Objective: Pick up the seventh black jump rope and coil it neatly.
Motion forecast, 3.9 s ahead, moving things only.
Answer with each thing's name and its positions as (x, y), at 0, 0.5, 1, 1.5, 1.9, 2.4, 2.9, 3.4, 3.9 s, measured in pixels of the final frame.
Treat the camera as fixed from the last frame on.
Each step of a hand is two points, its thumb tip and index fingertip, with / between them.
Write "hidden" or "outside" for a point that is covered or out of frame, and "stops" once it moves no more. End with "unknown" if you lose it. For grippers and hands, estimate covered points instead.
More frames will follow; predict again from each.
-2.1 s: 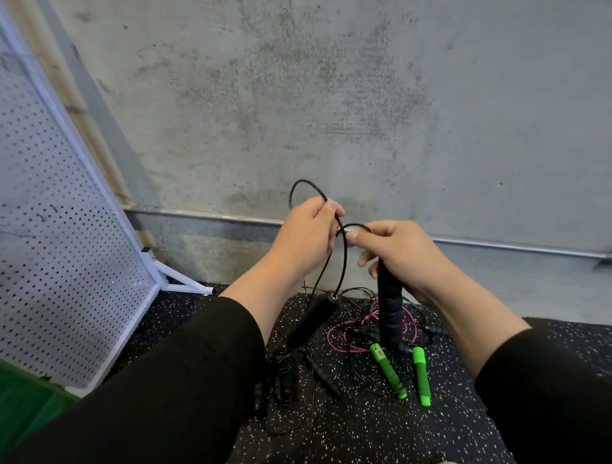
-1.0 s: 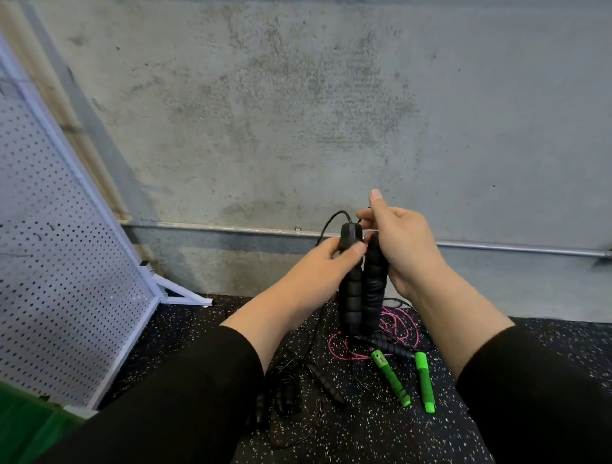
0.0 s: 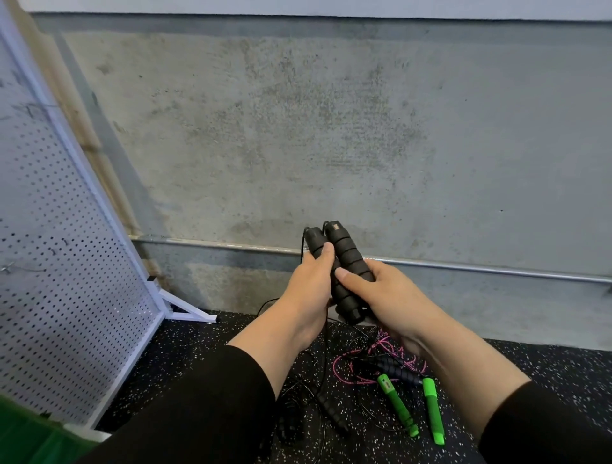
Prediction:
black jump rope with foam handles: (339, 266) (350, 276) (385, 251) (380, 251) (349, 256) (362, 267) (369, 254) (346, 259) (373, 270)
left hand: (329, 243)/(336, 246) (296, 216)/(302, 208) (336, 227)/(354, 236) (342, 270)/(342, 275) (347, 228)/(347, 269) (355, 247)/(364, 268) (354, 246)/(353, 279) (342, 231)/(341, 270) (353, 240)/(361, 269)
right hand: (336, 272)/(334, 278) (349, 293)/(341, 287) (398, 266)/(368, 258) (377, 263)/(375, 256) (354, 282)/(344, 256) (345, 276)/(343, 263) (359, 276)/(357, 229) (347, 285)/(340, 234) (368, 265)/(356, 251)

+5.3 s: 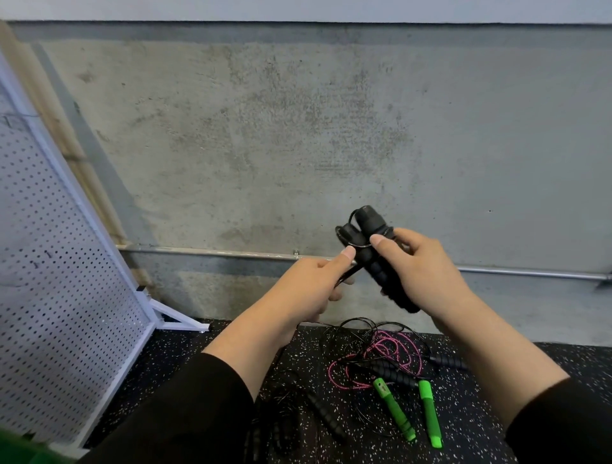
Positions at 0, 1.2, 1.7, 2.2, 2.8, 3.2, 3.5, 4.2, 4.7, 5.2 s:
black jump rope with foam handles: (375, 255) (355, 253) (362, 245) (347, 247) (360, 236) (348, 252) (341, 248) (365, 224) (329, 251) (341, 252)
left hand: (349, 245)/(355, 282) (323, 239)/(324, 257) (331, 232)/(343, 260) (332, 241)/(333, 266) (336, 247)/(343, 259) (339, 240)/(346, 271) (328, 240)/(327, 264) (330, 233)/(348, 257) (335, 240)/(331, 265) (346, 246)/(338, 266)
right hand: (372, 237)/(369, 245) (380, 246)/(346, 265) (370, 269)/(378, 229) (359, 274)/(356, 230) (384, 240)/(371, 242) (360, 281)/(360, 242) (348, 268)/(351, 240) (397, 229)/(373, 236) (335, 283)/(344, 238) (370, 245)/(335, 274)

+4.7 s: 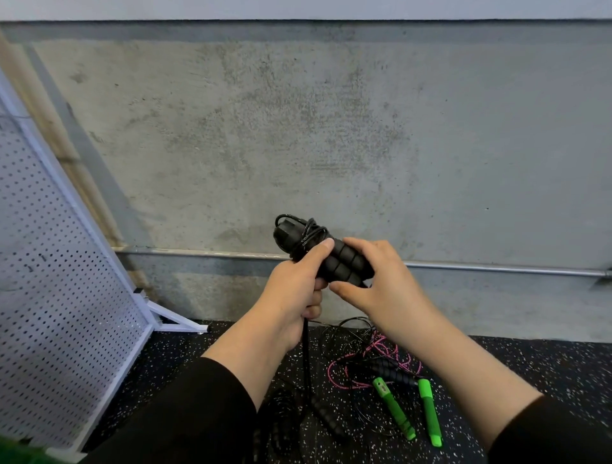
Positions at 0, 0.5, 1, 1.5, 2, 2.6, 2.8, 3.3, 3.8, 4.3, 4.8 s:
black jump rope with foam handles: (325, 252) (337, 252) (339, 250) (340, 255) (350, 240) (330, 253) (334, 259) (344, 257) (357, 237) (325, 252) (342, 246)
left hand: (331, 240)/(327, 265) (342, 246)/(334, 266) (339, 240)/(341, 269) (345, 251)/(335, 267) (330, 236)/(336, 264) (334, 241)/(328, 259) (343, 247)/(338, 262) (337, 245)/(332, 264) (347, 249)/(350, 267) (337, 245)/(338, 267) (342, 245)/(340, 268)
right hand: (331, 284)/(340, 238) (367, 245)/(332, 274) (353, 262)/(362, 239) (375, 238)/(339, 277) (380, 241)/(362, 251) (333, 274)/(346, 246) (346, 279)/(347, 274) (372, 235)/(353, 256) (383, 233)/(366, 244) (325, 279)/(342, 248) (351, 267)/(355, 254)

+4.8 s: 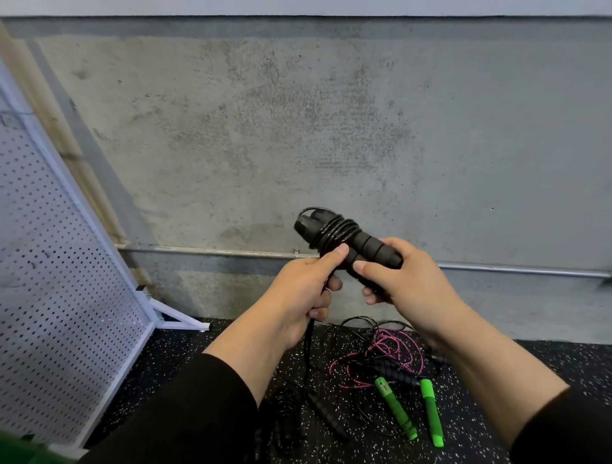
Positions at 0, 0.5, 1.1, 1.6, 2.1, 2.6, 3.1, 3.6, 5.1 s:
black jump rope with foam handles: (347, 245) (339, 253) (333, 252) (338, 256) (344, 256) (354, 246) (341, 257) (356, 238) (363, 273)
left hand: (347, 244)/(344, 267) (340, 242)/(338, 260) (334, 232)/(340, 265) (338, 239)/(337, 265) (342, 245)/(334, 267) (341, 237)/(347, 266) (333, 239)/(319, 265) (340, 241)/(346, 265) (353, 268)/(347, 279)
right hand: (355, 266)/(360, 254) (366, 243)/(357, 263) (340, 275)/(355, 230) (349, 282)/(350, 265) (371, 244)/(350, 268) (362, 259)/(368, 235) (355, 250)/(360, 246) (358, 259)/(363, 231) (368, 249)/(370, 254)

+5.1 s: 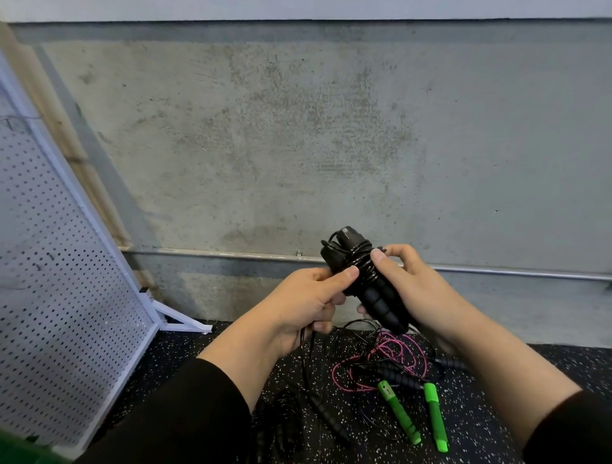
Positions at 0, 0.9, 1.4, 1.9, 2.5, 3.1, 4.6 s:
black jump rope with foam handles: (366, 276) (362, 265) (366, 265) (377, 269) (384, 264) (378, 264) (355, 285)
left hand: (355, 271)/(350, 283) (340, 284)/(355, 291) (333, 260)/(348, 275) (328, 231)/(338, 207) (325, 229)/(318, 211) (333, 242)/(331, 227) (312, 244)/(320, 241)
right hand: (371, 252)/(373, 257) (340, 279)/(367, 227) (347, 268)/(372, 225) (379, 244)/(358, 244) (390, 235)/(372, 244) (389, 241)/(361, 247) (350, 257)/(330, 251)

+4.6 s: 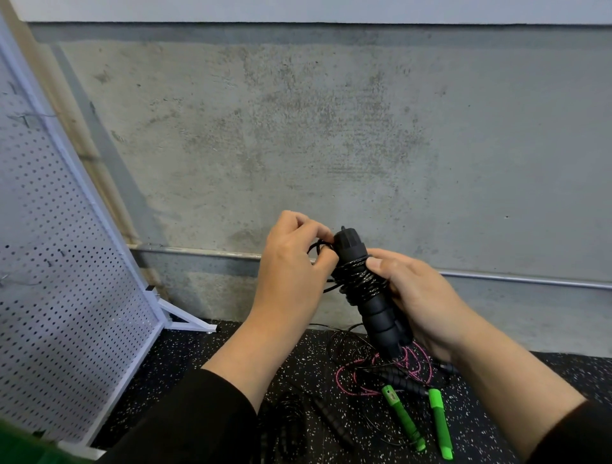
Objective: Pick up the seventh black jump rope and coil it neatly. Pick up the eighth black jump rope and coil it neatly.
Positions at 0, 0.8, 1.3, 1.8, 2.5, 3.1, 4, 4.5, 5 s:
black jump rope with foam handles: (368, 289) (390, 313) (373, 297) (306, 299) (272, 369) (276, 400) (296, 426) stops
black jump rope with foam handles: (335, 425) (335, 425) (335, 425) (335, 425) (335, 425) (335, 425) (327, 386) (376, 293) (442, 312)
left hand: (325, 247)/(333, 244) (356, 270)/(360, 264) (346, 253)/(353, 246) (306, 263)/(312, 272) (265, 354)/(270, 356) (273, 404)/(270, 401) (297, 371)/(298, 363) (348, 314)/(348, 304) (389, 237)/(408, 261)
right hand: (364, 261)/(343, 254) (373, 280)/(365, 295) (360, 267)/(363, 256) (324, 284)/(329, 270) (280, 362)/(282, 361) (280, 406)/(288, 403) (323, 399)/(326, 393) (372, 306)/(371, 302) (429, 339)/(433, 315)

